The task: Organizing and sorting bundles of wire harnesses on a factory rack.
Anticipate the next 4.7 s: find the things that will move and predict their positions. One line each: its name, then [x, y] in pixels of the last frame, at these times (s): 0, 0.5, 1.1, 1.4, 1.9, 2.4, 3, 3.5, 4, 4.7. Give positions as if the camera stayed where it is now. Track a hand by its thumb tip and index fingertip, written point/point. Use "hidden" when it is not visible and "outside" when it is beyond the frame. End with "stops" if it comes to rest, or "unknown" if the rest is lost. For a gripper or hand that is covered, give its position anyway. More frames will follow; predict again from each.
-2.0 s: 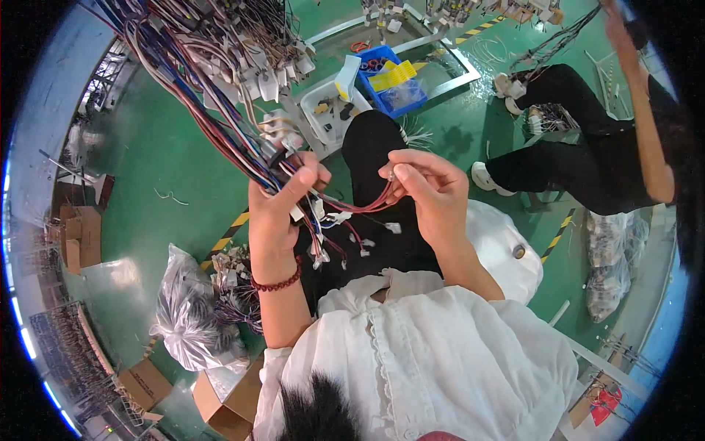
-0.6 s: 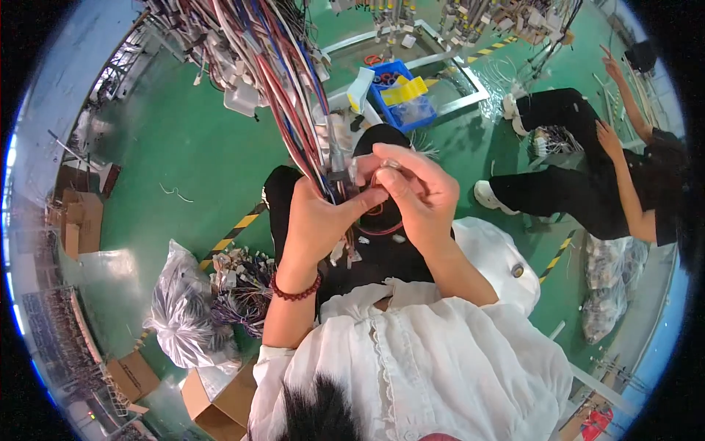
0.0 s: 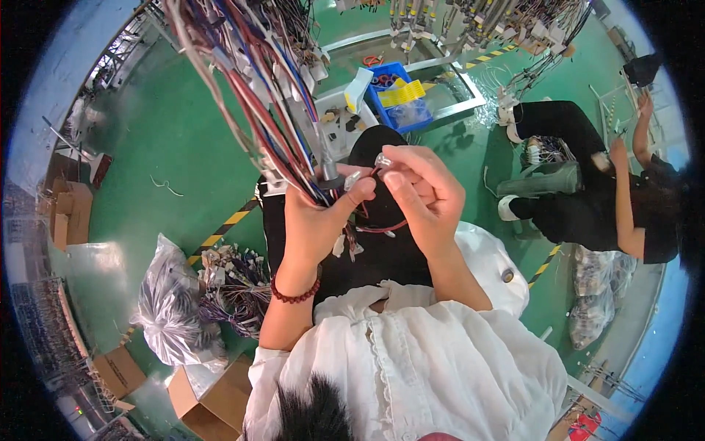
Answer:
multicolored wire harness with white connectors: [295, 154] [300, 160] [271, 154] [253, 150] [254, 140] [240, 147] [229, 148] [224, 148] [217, 148] [210, 151]
left hand: [369, 182]/[363, 173] [364, 182]/[360, 179] [323, 144]/[323, 144] [304, 136]/[306, 132] [291, 131]/[297, 117] [262, 130]/[283, 112] [250, 130]/[259, 120] [246, 132]/[254, 129] [240, 126]/[254, 135] [233, 132]/[244, 139]
right hand: [393, 176]/[391, 150] [384, 182]/[378, 171] [404, 223]/[397, 200] [401, 216]/[398, 198] [417, 182]/[409, 161] [411, 199]/[386, 188] [418, 217]/[409, 203] [429, 209]/[415, 193] [419, 209]/[420, 181] [416, 207]/[405, 192]

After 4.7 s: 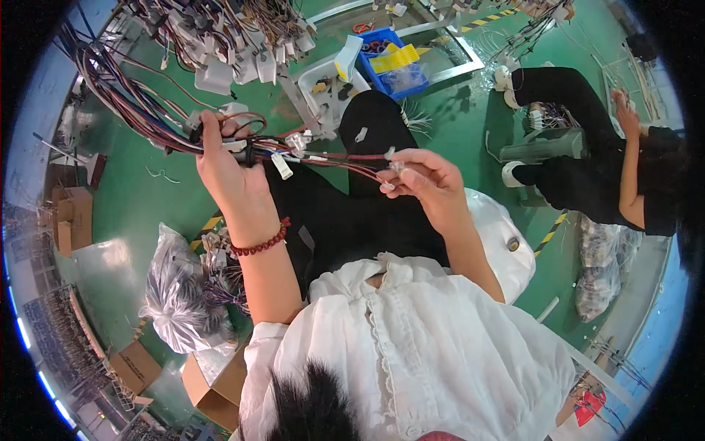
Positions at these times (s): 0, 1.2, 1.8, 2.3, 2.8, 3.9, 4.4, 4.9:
multicolored wire harness with white connectors: [181, 137] [268, 119] [211, 126] [202, 126] [192, 131] [269, 108] [270, 108] [269, 114]
left hand: [205, 113]/[216, 119] [343, 142]/[335, 141] [263, 104]/[251, 112] [244, 98]/[241, 109] [229, 105]/[227, 115] [349, 133]/[337, 114] [346, 129]/[329, 116] [347, 135]/[330, 124]
right hand: [407, 174]/[394, 158] [374, 145]/[365, 130] [387, 179]/[373, 169] [398, 183]/[382, 173] [407, 192]/[412, 161] [357, 124]/[356, 98] [365, 130]/[363, 100] [368, 136]/[355, 111]

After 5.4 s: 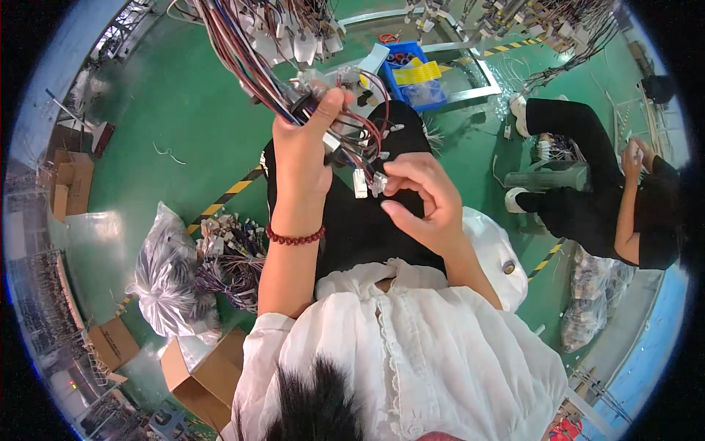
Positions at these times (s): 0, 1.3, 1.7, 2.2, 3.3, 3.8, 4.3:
multicolored wire harness with white connectors: [275, 97] [332, 81] [342, 44] outside outside hidden outside
left hand: [339, 93]/[330, 91] [391, 105]/[367, 77] [392, 108]/[390, 101] [293, 97]/[267, 68] outside outside/[128, 20] [153, 18]/[159, 60]
right hand: [391, 202]/[390, 170] [412, 168]/[408, 156] [451, 88]/[452, 57] [363, 57]/[350, 30] [367, 14]/[374, 7] outside [210, 53]/[219, 39]

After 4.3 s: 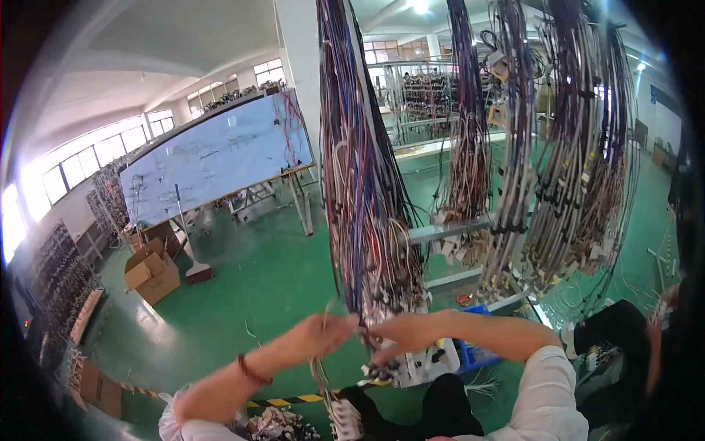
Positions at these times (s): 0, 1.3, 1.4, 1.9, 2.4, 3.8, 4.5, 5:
multicolored wire harness with white connectors: [352, 270] [145, 76] [190, 41] [269, 47] [284, 16] outside outside outside
left hand: [355, 330]/[348, 346] [95, 232]/[99, 248] [94, 230]/[100, 248] [203, 322]/[229, 316] [276, 292]/[288, 254] unknown
right hand: [371, 352]/[371, 337] outside outside outside [244, 78]/[244, 67] outside unknown

